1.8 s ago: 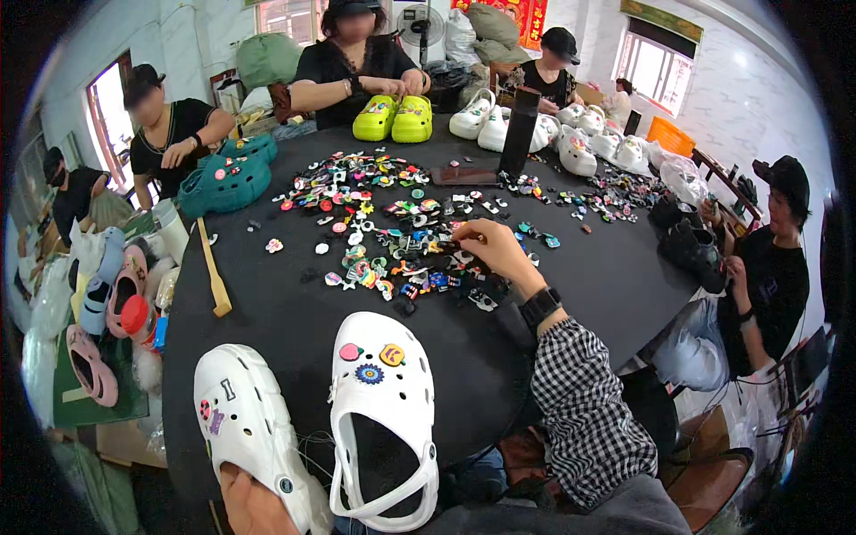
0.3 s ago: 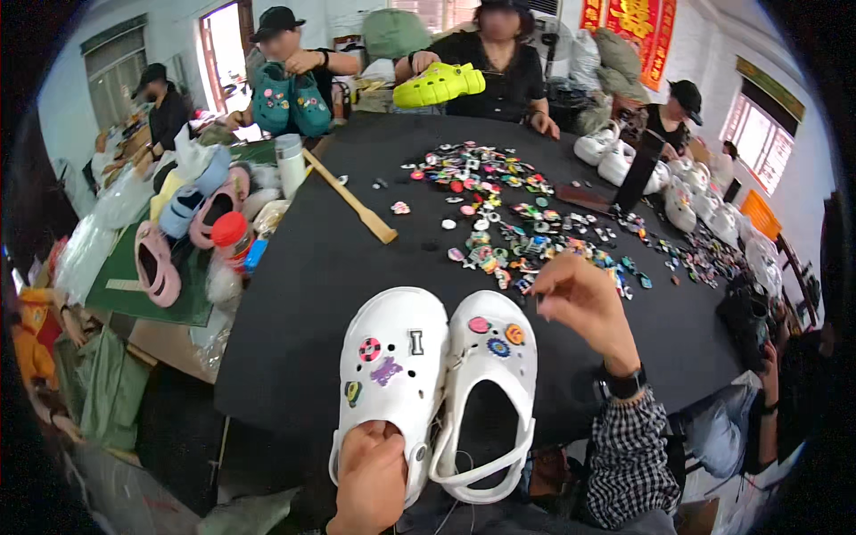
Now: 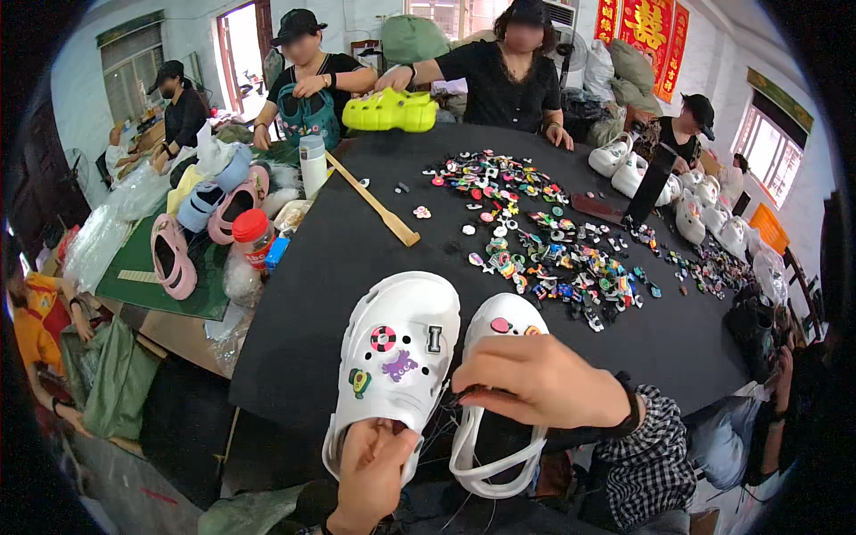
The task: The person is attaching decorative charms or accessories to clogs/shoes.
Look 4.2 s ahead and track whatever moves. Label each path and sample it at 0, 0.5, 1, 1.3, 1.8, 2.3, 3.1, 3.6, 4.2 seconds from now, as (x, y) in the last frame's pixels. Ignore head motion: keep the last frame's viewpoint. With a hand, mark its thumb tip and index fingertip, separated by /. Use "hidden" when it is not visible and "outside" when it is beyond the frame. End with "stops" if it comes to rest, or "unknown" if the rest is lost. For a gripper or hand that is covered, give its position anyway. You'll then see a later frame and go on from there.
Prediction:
white clog with purple and avocado charms: (395, 368) (398, 362) (403, 368) (404, 370) (391, 379) (386, 372) (366, 369) (387, 377) (363, 338)
small red charm: (455, 396) hidden hidden hidden hidden (392, 317) stops
left hand: (409, 433)/(398, 400) (415, 415)/(419, 384) (419, 429)/(425, 403) (432, 433)/(435, 409) (428, 437)/(430, 418) (416, 454)/(405, 432) (389, 459)/(375, 430) (400, 450)/(384, 419) (384, 408)/(384, 359)
right hand: (471, 405)/(464, 384) (467, 389)/(443, 377) (474, 408)/(446, 397) (472, 406)/(447, 396) (430, 391)/(367, 360) (449, 353)/(406, 301) (560, 287)/(557, 277) (557, 301)/(556, 288) (559, 293)/(564, 283)

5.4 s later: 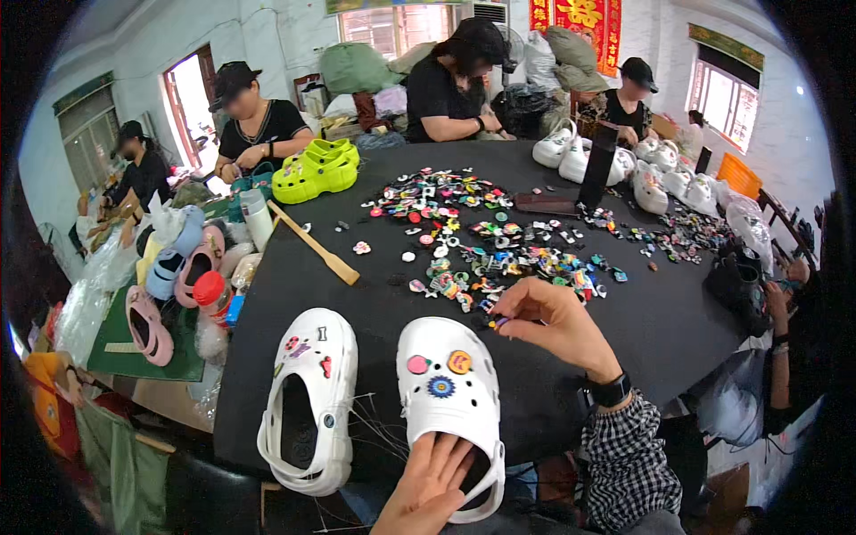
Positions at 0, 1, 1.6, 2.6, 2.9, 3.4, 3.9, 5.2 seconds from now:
white clog with blue flower charm: (451, 408) (451, 413) (450, 416) (442, 418) (444, 428) (447, 428) (456, 417) (440, 376)
small yellow and dark charm: (494, 322) (479, 424) (477, 427) (459, 430) (458, 442) (464, 445) (499, 399) (499, 399)
left hand: (459, 494)/(436, 426) (470, 507)/(472, 441) (464, 506)/(465, 438) (471, 508)/(449, 439) (472, 517)/(456, 450) (474, 517)/(460, 451) outside/(512, 517) (299, 486)/(249, 454)
right hand: (502, 329)/(500, 310) (489, 430)/(487, 410) (492, 440)/(467, 396) (468, 433)/(430, 327) (465, 446)/(424, 340) (469, 445)/(434, 338) (492, 403)/(489, 333) (392, 474)/(365, 445)

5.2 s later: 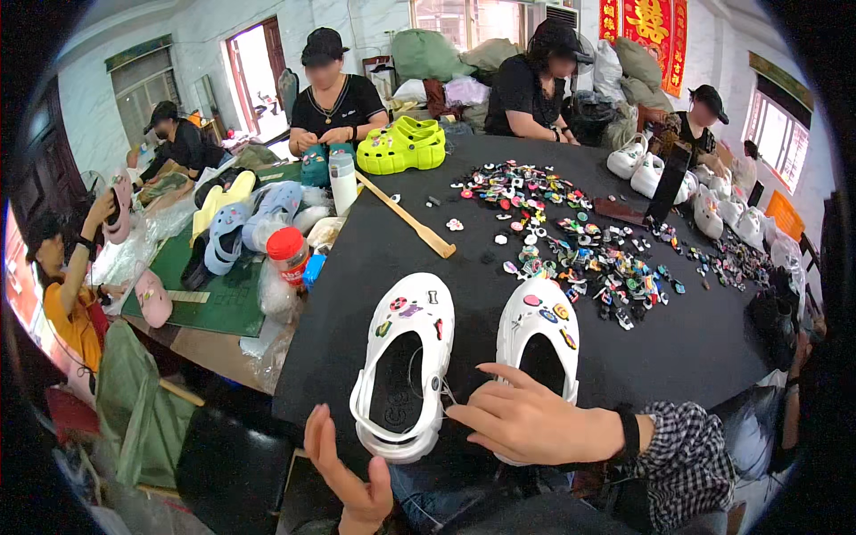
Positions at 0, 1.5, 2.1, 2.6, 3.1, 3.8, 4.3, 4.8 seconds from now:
white clog with purple and avocado charms: (405, 364) (269, 376) (175, 238) (230, 193) stops
white clog with blue flower charm: (538, 350) (411, 418) (241, 241) (276, 173) stops
left hand: (377, 455)/(329, 417) (453, 487)/(453, 476) (373, 443)/(377, 425) (354, 435)/(355, 419) (355, 453)/(360, 438) outside outside unknown
right hand: (474, 446)/(456, 414) (286, 343)/(291, 328) (164, 179)/(182, 195) (260, 240)/(249, 231) (323, 433)/(306, 422) (282, 357)/(284, 375) (336, 443)/(326, 444) (325, 462)/(313, 463)

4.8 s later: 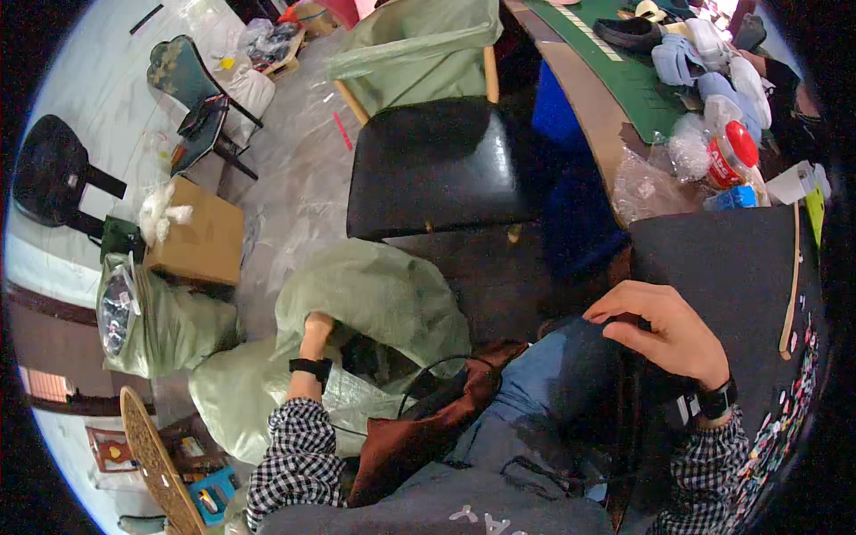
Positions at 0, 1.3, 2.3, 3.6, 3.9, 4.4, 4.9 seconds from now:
clear plastic bag: hidden hidden (340, 356) (387, 371) (377, 345) (296, 294) (623, 25)
green woven sack: hidden hidden hidden hidden (387, 327) (407, 324) (460, 313)
right hand: (607, 333)/(596, 315) (563, 331)/(556, 318) (510, 384)/(496, 362) (423, 377)/(437, 371) (396, 357)/(410, 355) (321, 151)/(324, 224) unknown

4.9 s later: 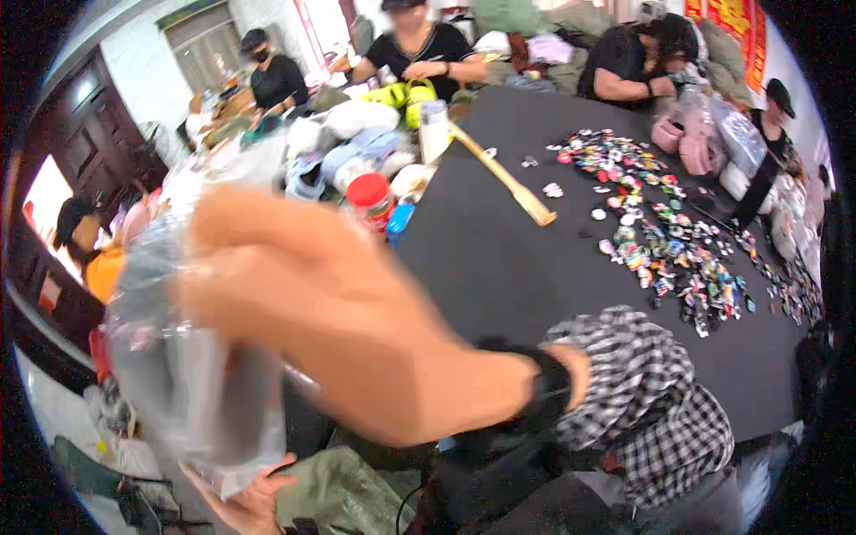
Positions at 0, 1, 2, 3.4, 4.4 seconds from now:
clear plastic bag: (194, 348) (515, 281) (542, 298) (533, 324) (545, 414)
black clog with sunglasses charm: hidden (538, 291) hidden (528, 350) (558, 458)
black clog with watermelon charm: hidden (482, 259) hidden (536, 269) (551, 363)
left hand: (210, 458)/(226, 428) (452, 496)/(460, 419) (486, 389)/(475, 388) (430, 330)/(422, 310) (392, 322)/(427, 321)
right hand: (220, 254)/(238, 301) (594, 228)/(582, 219) (585, 293)/(609, 240) (612, 318)/(609, 274) (674, 387)/(670, 366)

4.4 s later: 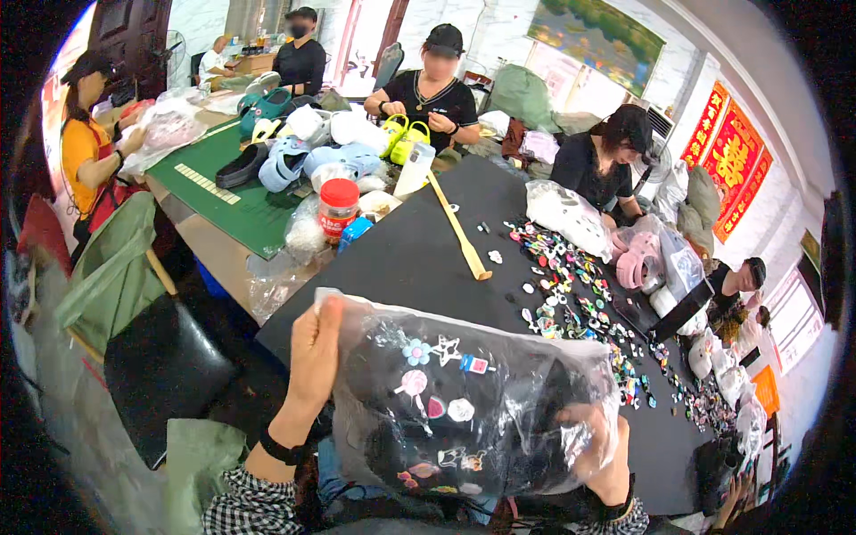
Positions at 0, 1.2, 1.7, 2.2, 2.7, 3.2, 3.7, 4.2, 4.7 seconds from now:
clear plastic bag: (461, 399) (455, 367) (403, 357) (408, 354) (416, 357) (359, 339) (172, 261) (204, 178) (281, 129)
black clog with sunglasses charm: (461, 455) (480, 413) (570, 436) stops
black clog with watermelon charm: (461, 381) (482, 337) (439, 333) (455, 338) (458, 364) (512, 387) (532, 354) (524, 357) (531, 366)
left hand: (333, 298)/(359, 313) (294, 307)/(301, 313) (262, 299)/(270, 302) (268, 308)/(275, 308) (279, 301)/(291, 290) (248, 293)/(254, 269) (144, 302)/(134, 275) (238, 182)/(252, 161) (279, 198)/(298, 182)
right hand: (569, 437)/(569, 415) (577, 421)/(566, 373) (641, 403)/(623, 392) (524, 404)/(529, 376) (540, 405)/(536, 389) (600, 412)/(605, 399) (600, 397)/(603, 379) (601, 397)/(600, 377) (607, 410)/(606, 378)

